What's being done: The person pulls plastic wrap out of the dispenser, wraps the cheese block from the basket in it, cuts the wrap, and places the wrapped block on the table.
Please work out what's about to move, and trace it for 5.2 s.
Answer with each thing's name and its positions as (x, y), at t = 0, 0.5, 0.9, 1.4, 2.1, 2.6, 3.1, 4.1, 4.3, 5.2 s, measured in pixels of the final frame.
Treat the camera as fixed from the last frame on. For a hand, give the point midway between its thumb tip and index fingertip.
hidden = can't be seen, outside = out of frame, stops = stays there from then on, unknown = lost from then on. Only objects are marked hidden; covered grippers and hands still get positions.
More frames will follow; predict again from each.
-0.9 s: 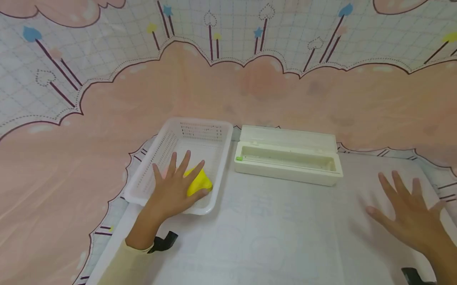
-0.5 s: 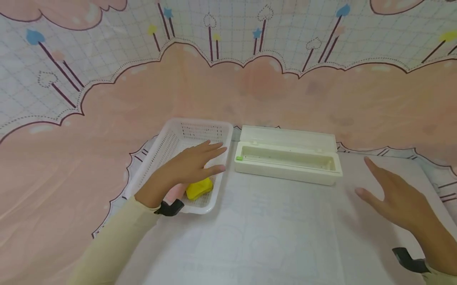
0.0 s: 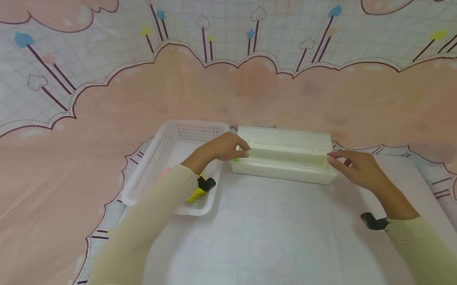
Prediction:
right hand: (324, 158) (308, 158) (306, 161) (306, 163) (308, 161) (313, 157) (314, 157) (316, 152) (316, 152) (315, 142)

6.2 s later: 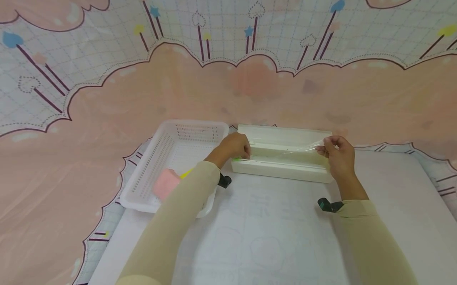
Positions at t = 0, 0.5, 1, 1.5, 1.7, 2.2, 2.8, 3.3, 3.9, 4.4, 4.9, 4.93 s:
left hand: (243, 158) (242, 159) (242, 154) (243, 153) (250, 154) (266, 159) (266, 158) (265, 157) (265, 157) (262, 151) (256, 153) (255, 154)

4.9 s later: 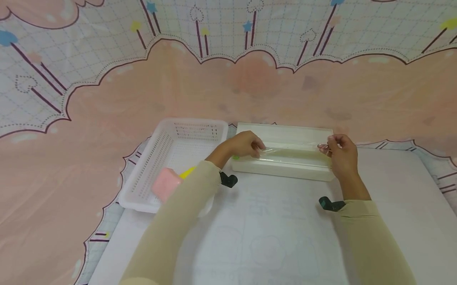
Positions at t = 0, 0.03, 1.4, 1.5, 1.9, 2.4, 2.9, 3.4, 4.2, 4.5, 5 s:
clear plastic wrap: (289, 151) (289, 151) (284, 154) (284, 155) (286, 159) (285, 168) (287, 172) (286, 172) (290, 174) (291, 177) (291, 181)
left hand: (257, 153) (256, 153) (236, 155) (236, 157) (239, 160) (235, 178) (238, 181) (238, 178) (238, 180) (236, 185) (231, 192)
right hand: (323, 138) (323, 138) (330, 151) (330, 155) (335, 162) (335, 173) (333, 181) (338, 181) (350, 182) (353, 186) (354, 190)

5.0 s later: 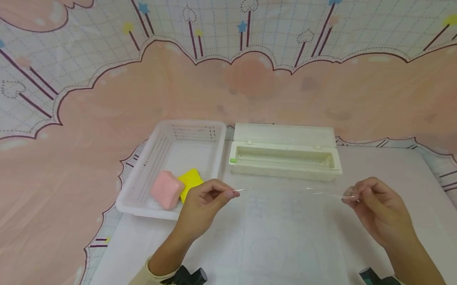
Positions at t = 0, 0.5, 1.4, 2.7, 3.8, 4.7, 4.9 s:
clear plastic wrap: (289, 184) (289, 193) (292, 190) (284, 219) (284, 216) stops
left hand: (229, 196) (226, 213) (228, 211) (223, 261) (229, 257) stops
right hand: (354, 192) (355, 204) (372, 206) (343, 246) (323, 261) (325, 261) (330, 260)

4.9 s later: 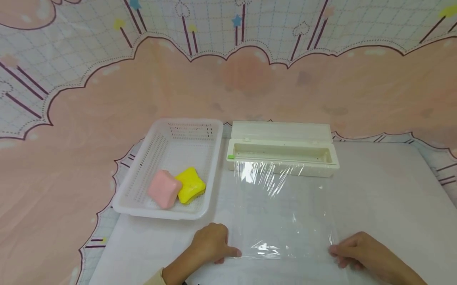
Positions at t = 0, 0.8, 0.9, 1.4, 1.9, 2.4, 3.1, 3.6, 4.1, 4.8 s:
pink square block: (165, 189) (165, 189) (165, 189) (165, 189) (165, 189) (165, 189) (165, 189) (165, 189) (164, 195) (173, 184)
left hand: (228, 253) (224, 255) (224, 255) (226, 246) (235, 234) (234, 233) (201, 194) (170, 178) (171, 183) (174, 167)
right hand: (330, 255) (333, 256) (331, 250) (317, 236) stops

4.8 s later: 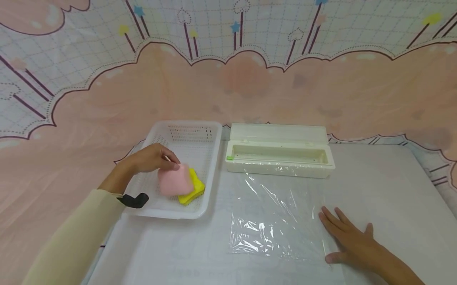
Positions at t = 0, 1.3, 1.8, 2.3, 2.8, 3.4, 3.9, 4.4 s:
pink square block: (176, 180) (268, 214) (276, 217) (278, 216) stops
left hand: (174, 167) (268, 194) (283, 204) (284, 202) (283, 210) (281, 209) (278, 207) (242, 242)
right hand: (316, 234) (316, 233) (316, 234) (315, 233) (315, 233) (319, 232) (322, 231) (318, 266)

